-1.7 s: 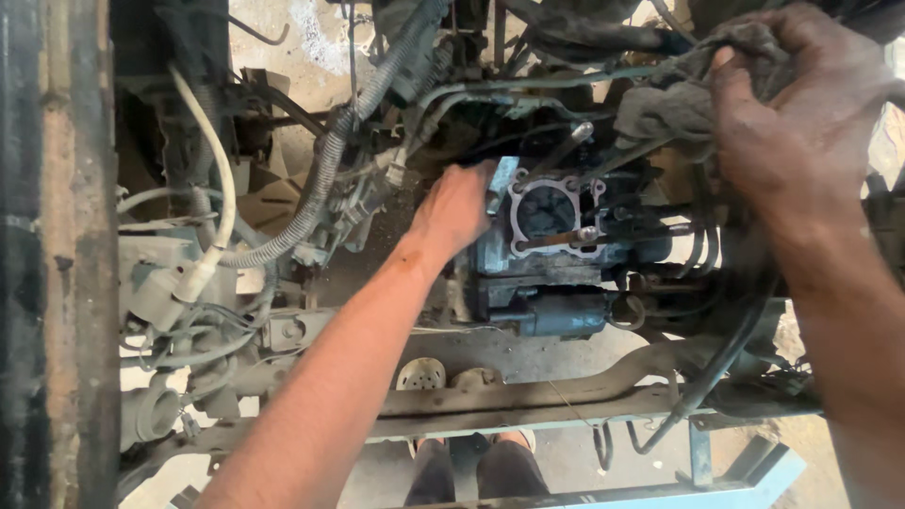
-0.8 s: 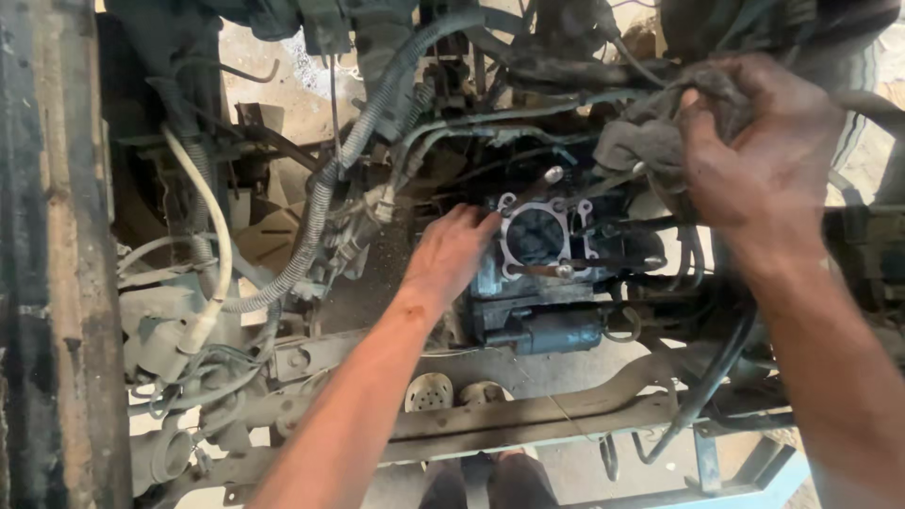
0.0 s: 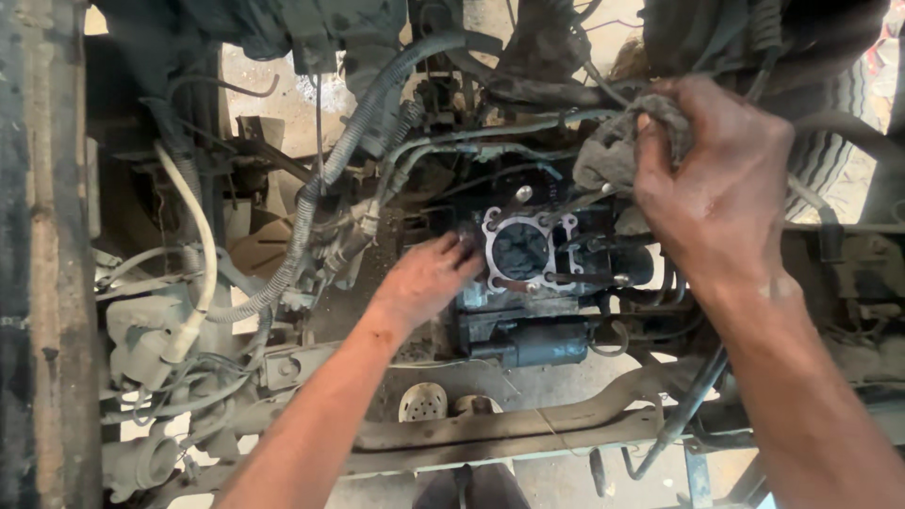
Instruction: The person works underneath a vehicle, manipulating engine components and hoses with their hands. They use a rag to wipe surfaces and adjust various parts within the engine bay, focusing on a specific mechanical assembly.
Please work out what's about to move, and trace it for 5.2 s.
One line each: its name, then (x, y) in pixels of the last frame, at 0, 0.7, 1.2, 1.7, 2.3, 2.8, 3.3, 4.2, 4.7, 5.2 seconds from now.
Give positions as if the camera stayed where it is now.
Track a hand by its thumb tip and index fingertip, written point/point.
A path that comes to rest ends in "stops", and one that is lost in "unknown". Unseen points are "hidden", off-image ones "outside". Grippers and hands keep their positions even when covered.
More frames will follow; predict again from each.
grey rag: (619, 150) (624, 153) (631, 156) (625, 159) (611, 177) hidden hidden (534, 233) stops
flat metal scraper blade: hidden hidden hidden hidden (475, 171) (474, 176) (475, 179) (489, 184) (480, 185) (486, 176)
left hand: (454, 277)/(479, 254) (476, 263)/(479, 252) (440, 238)/(455, 223) (450, 223)/(456, 197) (468, 191)/(466, 171) (467, 196)/(468, 177) (465, 197)/(469, 176) (477, 207)/(478, 191) (465, 203)/(472, 181) (468, 203)/(478, 175)
right hand: (651, 121)/(653, 105) (656, 122)/(660, 102) (668, 129)/(669, 107) (661, 132)/(663, 114) (629, 141)/(656, 161) (653, 194)/(662, 192) (510, 196)/(498, 184) (495, 203)/(493, 197) (491, 208)/(481, 197) (495, 193)/(491, 189)

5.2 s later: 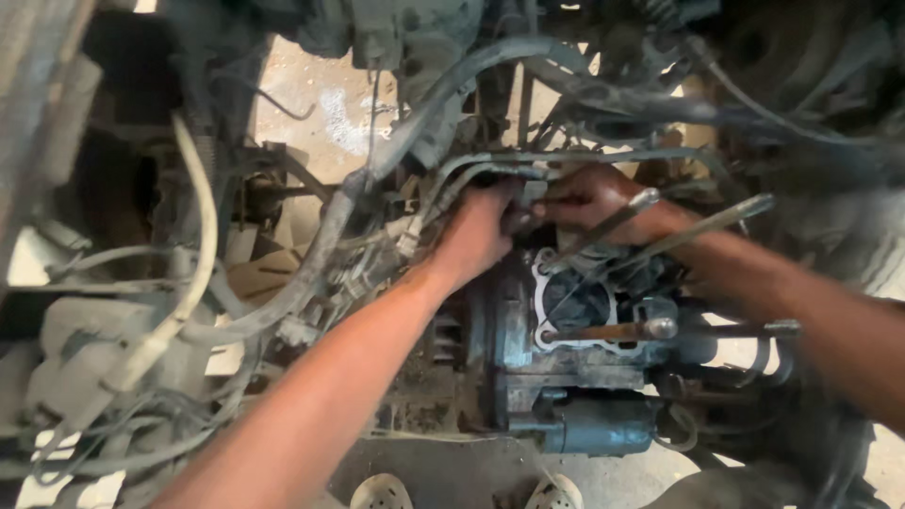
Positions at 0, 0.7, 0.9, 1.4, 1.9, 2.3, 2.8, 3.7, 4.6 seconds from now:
flat metal scraper blade: (533, 192) (523, 190) (521, 192) (515, 195) (516, 195) (510, 196) (510, 198) (508, 200) (518, 204)
left hand: (509, 221)/(524, 189) (512, 223)/(524, 191) (509, 230)/(519, 191) (501, 220)/(510, 196) (503, 238)/(513, 195) (496, 244)/(501, 208) (497, 248)/(506, 204) (493, 245)/(502, 207) (489, 253)/(507, 209)
right hand: (543, 211)/(535, 209) (537, 208)/(535, 215) (535, 212)/(527, 223) (535, 214)/(523, 212) (538, 215)/(529, 219) (534, 219)/(518, 220) (536, 218)/(523, 220) (531, 222)/(515, 219) (536, 219)/(527, 231)

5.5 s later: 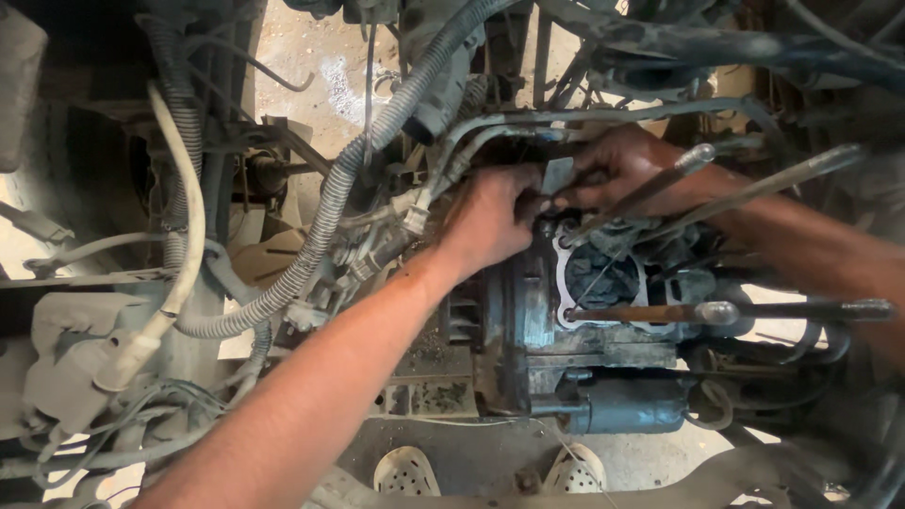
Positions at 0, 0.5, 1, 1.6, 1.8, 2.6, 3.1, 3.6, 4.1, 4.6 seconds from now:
grey rag: (629, 236) (629, 236) (629, 236) (629, 236) (629, 236) (629, 236) (629, 236) (683, 220) (768, 275) outside
flat metal scraper blade: (557, 175) (547, 159) (554, 161) (563, 163) (565, 164) hidden hidden hidden (786, 178) outside
left hand: (541, 201)/(549, 184) (540, 176)/(552, 160) (526, 217)/(558, 183) (517, 219)/(538, 176) (550, 206)/(564, 158) (557, 210)/(578, 186) (570, 209)/(584, 186) (545, 200)/(550, 168) (575, 199)/(571, 186) outside
right hand: (569, 200)/(570, 200) (560, 187)/(568, 178) (588, 215)/(569, 210) (573, 200)/(567, 191) (579, 201)/(574, 177) (603, 187)/(608, 191) (607, 200)/(610, 200) (672, 177)/(660, 174) (781, 224)/(787, 222) outside

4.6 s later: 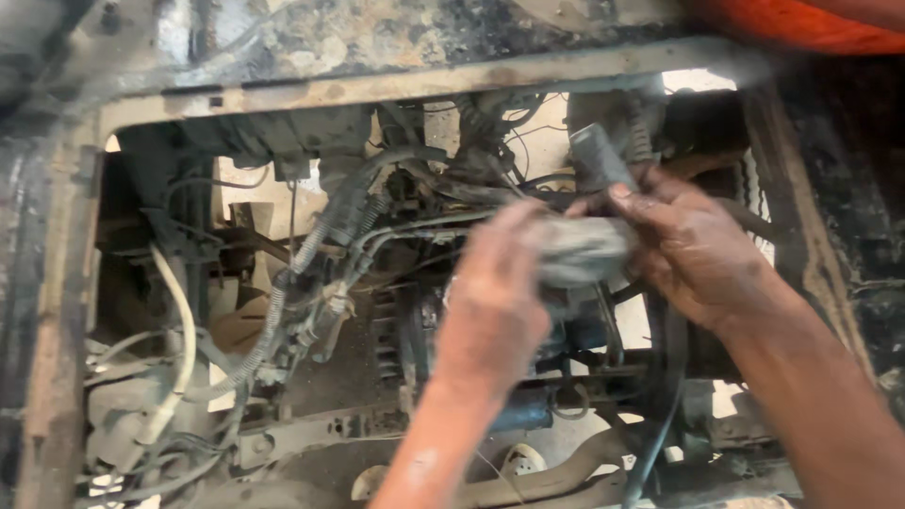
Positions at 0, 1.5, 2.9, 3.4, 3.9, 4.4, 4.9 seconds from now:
grey rag: (577, 250) (422, 281) (418, 282) (427, 286) (422, 289) (412, 288) (417, 229)
flat metal scraper blade: (602, 161) hidden (670, 273) hidden hidden hidden hidden
dark timing chain: hidden hidden hidden (577, 410) (523, 363) stops
left hand: (550, 272)/(546, 212) (382, 291)/(382, 265) (374, 300)/(365, 273) (378, 300)/(374, 278) (378, 305)/(367, 282) (371, 304)/(359, 280) (365, 250)/(358, 211)
right hand: (613, 198)/(598, 190) (548, 268)/(541, 249) (662, 296)/(638, 305) outside (745, 436)/(689, 383) (560, 279)/(554, 288) (574, 254)/(588, 261)

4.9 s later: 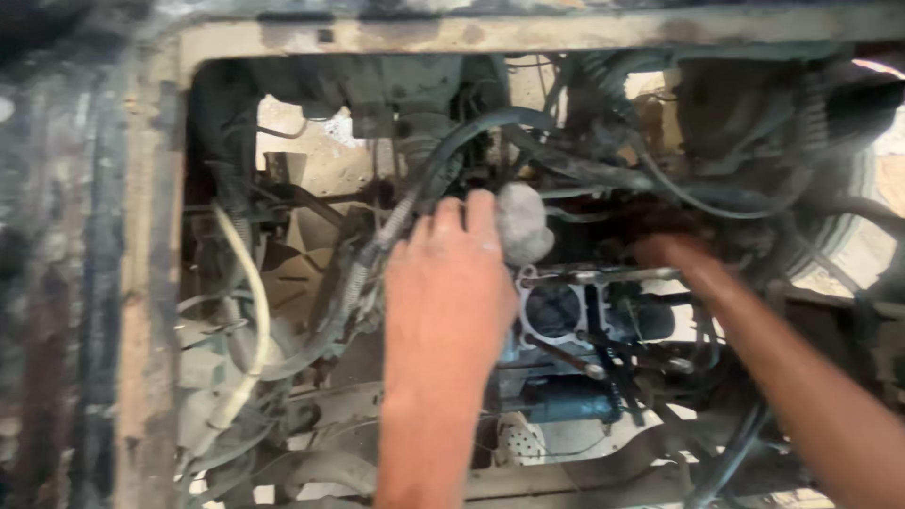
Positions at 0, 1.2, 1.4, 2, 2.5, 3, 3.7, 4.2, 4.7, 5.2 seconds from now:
grey rag: (520, 226) (516, 225) (491, 260) (500, 262) (514, 260) (517, 264) (524, 273) (491, 262) (498, 272) (493, 272)
left hand: (477, 252)/(474, 206) (518, 248)/(487, 234) (504, 281)/(465, 259) (506, 282)/(474, 269) (503, 277)/(480, 266) (512, 282)/(495, 284) (517, 297)/(504, 289) (507, 298)/(463, 273) (504, 304)/(482, 304) (500, 302)/(478, 299)
right hand: (626, 245)/(636, 254) (583, 267)/(584, 279) (590, 260)/(588, 273) (591, 251)/(604, 283) (578, 246)/(590, 269) (601, 255)/(614, 275) (589, 267)/(599, 276) (592, 241)/(601, 240) (587, 248)/(589, 249) (601, 249)/(602, 247)

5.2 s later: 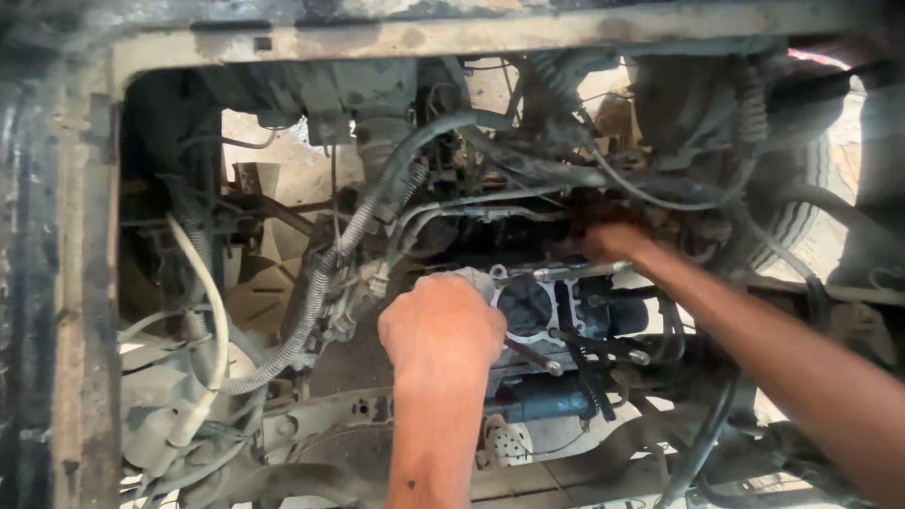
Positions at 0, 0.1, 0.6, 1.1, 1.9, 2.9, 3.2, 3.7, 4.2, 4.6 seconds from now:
grey rag: (474, 283) (481, 281) (483, 293) (478, 285) (416, 209) (491, 213) (482, 207) (489, 214) (486, 208) (483, 201)
left hand: (481, 313)/(460, 311) (485, 314)/(463, 312) (488, 327)/(458, 317) (481, 317)/(453, 305) (448, 240)/(401, 240) (498, 242)/(466, 234) (488, 244)/(458, 237) (487, 243)/(465, 236) (486, 242)/(462, 234) (487, 235)/(460, 231)
right hand: (589, 254)/(591, 252) (578, 240)/(581, 218) (554, 247)/(568, 251) (559, 254)/(571, 246) (537, 255)/(556, 255) (533, 237)/(528, 228) (535, 234)/(528, 224) (523, 241)/(511, 231) (543, 236)/(544, 231) (538, 237)/(539, 230)

